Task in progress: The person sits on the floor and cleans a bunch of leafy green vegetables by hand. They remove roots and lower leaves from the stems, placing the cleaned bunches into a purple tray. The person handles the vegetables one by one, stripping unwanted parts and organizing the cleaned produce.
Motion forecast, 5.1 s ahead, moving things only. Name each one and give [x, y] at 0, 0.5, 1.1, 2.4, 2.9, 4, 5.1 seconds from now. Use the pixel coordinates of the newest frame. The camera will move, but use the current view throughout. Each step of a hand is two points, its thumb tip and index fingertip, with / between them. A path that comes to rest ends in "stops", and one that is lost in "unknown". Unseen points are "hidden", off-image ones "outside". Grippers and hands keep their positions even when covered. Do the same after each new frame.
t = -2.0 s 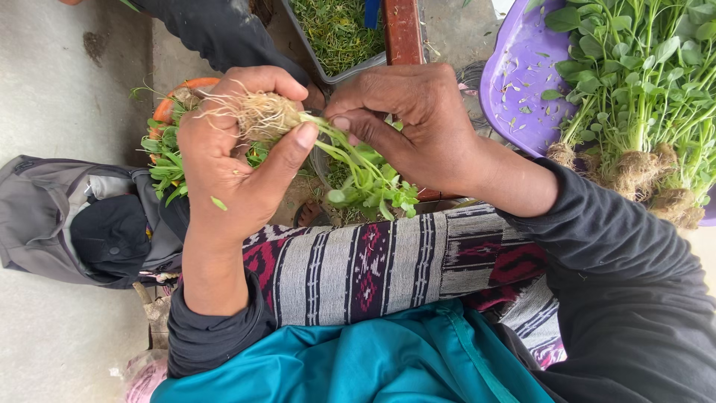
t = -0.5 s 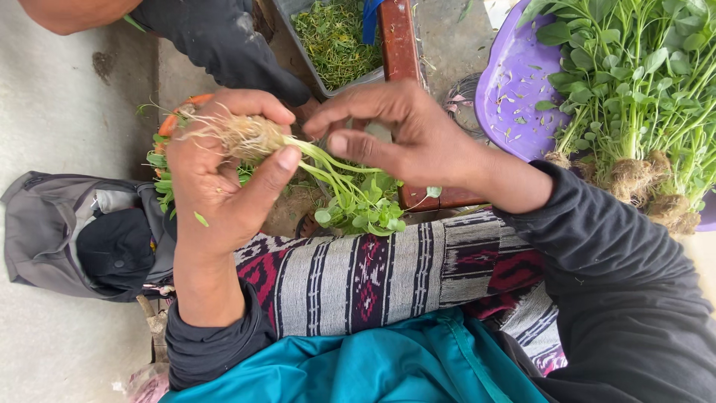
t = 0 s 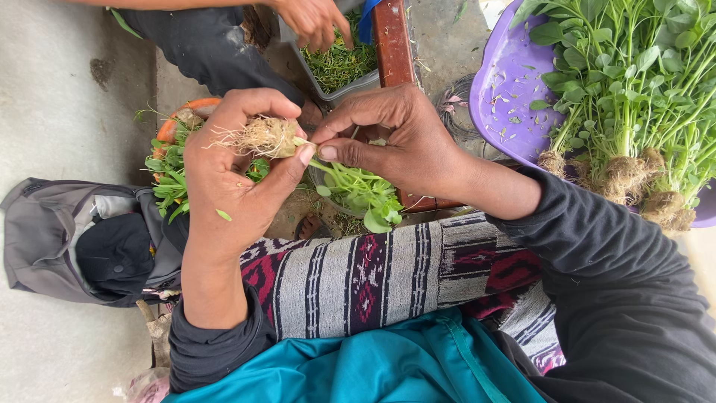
leafy green plant with root ball: [322, 163] [314, 162] [305, 150] [317, 162] [317, 179] [319, 165] [300, 170]
left hand: [309, 145]/[290, 116] [295, 140]/[275, 117] [279, 130]/[246, 82] [296, 137]/[278, 88] [300, 157]/[289, 109] [304, 137]/[275, 94] [243, 146]/[237, 90]
right hand: [325, 152]/[313, 144] [345, 119]/[321, 99] [322, 164]/[316, 145] [344, 140]/[338, 128] [315, 159]/[306, 133] [320, 160]/[313, 141] [356, 110]/[332, 96]

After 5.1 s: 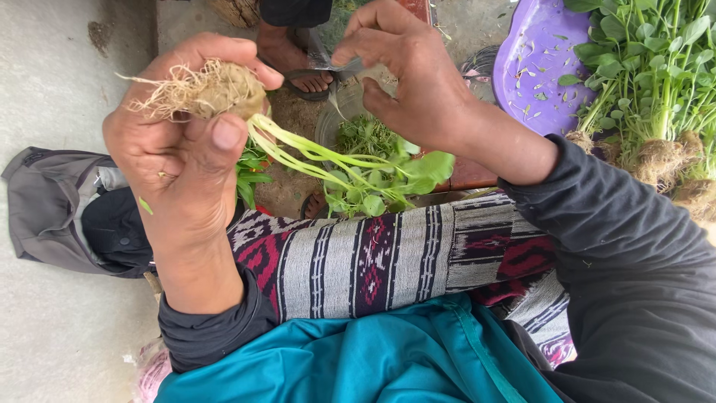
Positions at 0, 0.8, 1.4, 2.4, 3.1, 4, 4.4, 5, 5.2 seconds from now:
leafy green plant with root ball: [308, 149] [311, 154] [319, 154] [316, 150] [323, 146] [327, 158] [305, 158] [311, 158] [315, 157]
left hand: [241, 121]/[234, 54] [288, 128]/[270, 80] [304, 126]/[289, 87] [271, 119]/[264, 89] [309, 129]/[278, 92] [310, 131]/[291, 91] [237, 140]/[253, 83] [271, 136]/[277, 90] [284, 130]/[278, 85]
right hand: [370, 80]/[343, 63] [326, 162]/[324, 129] [337, 150]/[326, 139] [355, 129]/[349, 121] [348, 155]/[353, 150] [329, 143]/[336, 135] [343, 117]/[329, 89] [325, 140]/[308, 114] [316, 134]/[313, 124]

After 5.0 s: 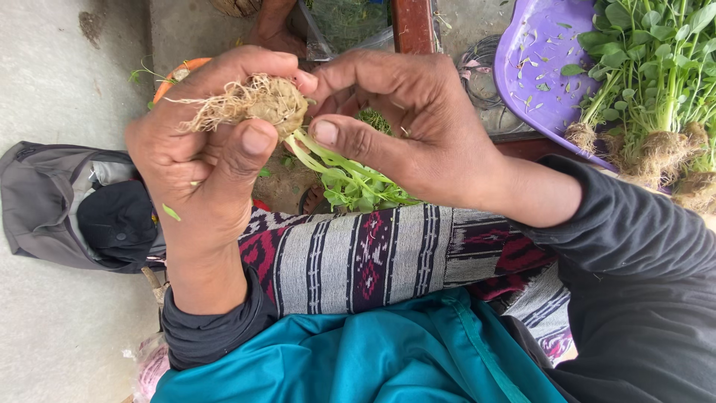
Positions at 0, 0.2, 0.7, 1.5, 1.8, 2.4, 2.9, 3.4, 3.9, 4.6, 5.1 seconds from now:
leafy green plant with root ball: [310, 150] [314, 149] [276, 119] [260, 72] [385, 91] [377, 51] [365, 41] [387, 80] [369, 63] [304, 39] [312, 39]
left hand: [267, 127]/[273, 77] [281, 121]/[274, 71] [163, 90]/[152, 44] [244, 80]/[243, 61] [388, 142]/[397, 124] [412, 137]/[398, 91] [359, 130]/[373, 85] [348, 133]/[397, 123] [354, 129]/[389, 140] [324, 108]/[338, 111] [323, 108]/[342, 111]
right hand: [324, 131]/[307, 103] [315, 125]/[312, 114] [361, 91]/[342, 70] [371, 27]/[363, 35] [396, 2]/[337, 42] outside [463, 2]/outside [357, 24]/outside [355, 79]/[342, 51] [385, 48]/[372, 15] [379, 45]/[379, 27]

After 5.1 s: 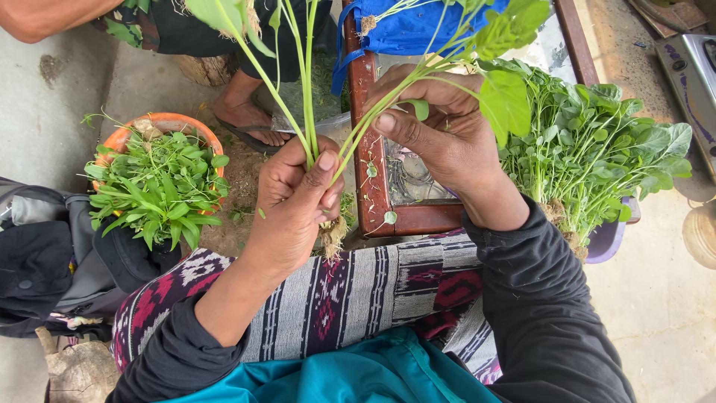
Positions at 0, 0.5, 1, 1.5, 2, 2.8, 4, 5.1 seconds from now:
leafy green plant with root ball: [330, 112] [335, 118] [338, 123] [319, 123] [318, 131] [324, 139] [309, 133] [218, 109]
left hand: [329, 160]/[337, 165] [337, 166]/[343, 173] [347, 178]/[351, 170] [345, 169]/[341, 160] [350, 159]/[349, 151] [348, 161]/[356, 158] [327, 163]/[344, 154] [240, 95]/[239, 106]
right hand: [378, 124]/[379, 114] [380, 127]/[379, 124] [377, 142]/[369, 136] [385, 136]/[384, 102] [372, 130]/[372, 114] [362, 142]/[365, 143] [335, 180]/[314, 163] [383, 92]/[379, 95]

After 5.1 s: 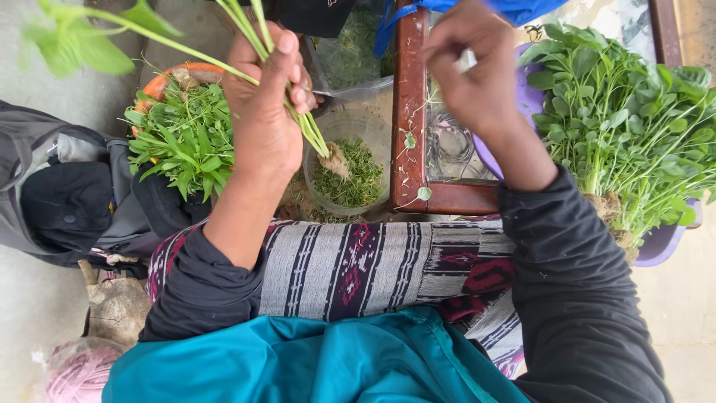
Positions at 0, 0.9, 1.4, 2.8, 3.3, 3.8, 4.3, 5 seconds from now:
leafy green plant with root ball: [263, 62] [243, 57] [244, 43] [266, 44] [237, 54] [228, 52] [229, 48] [233, 64]
left hand: [285, 46]/[283, 59] [281, 67]/[288, 70] [282, 56]/[291, 59] [285, 50]/[292, 55] [279, 66]/[283, 64] [281, 68]/[288, 67] [286, 69]/[291, 68] [284, 76]/[287, 77]
right hand: [433, 50]/[429, 53] [324, 120]/[327, 111] [311, 103]/[321, 99] [318, 110]/[327, 105] [323, 121]/[326, 98] [316, 119]/[330, 105] [311, 127]/[326, 124] [320, 123]/[327, 126]

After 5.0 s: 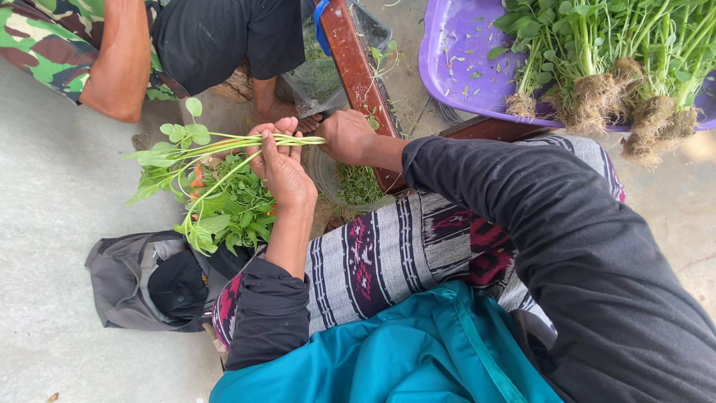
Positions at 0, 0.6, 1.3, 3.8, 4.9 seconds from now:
leafy green plant with root ball: [224, 148] [223, 150] [200, 141] outside outside
left hand: [265, 132]/[268, 131] [265, 133]/[268, 132] [257, 127]/[262, 115] [269, 127]/[269, 109] [289, 165]/[299, 147]
right hand: [323, 146]/[330, 145] [321, 144]/[328, 144] [299, 160]/[287, 124] [491, 17]/[525, 13] outside

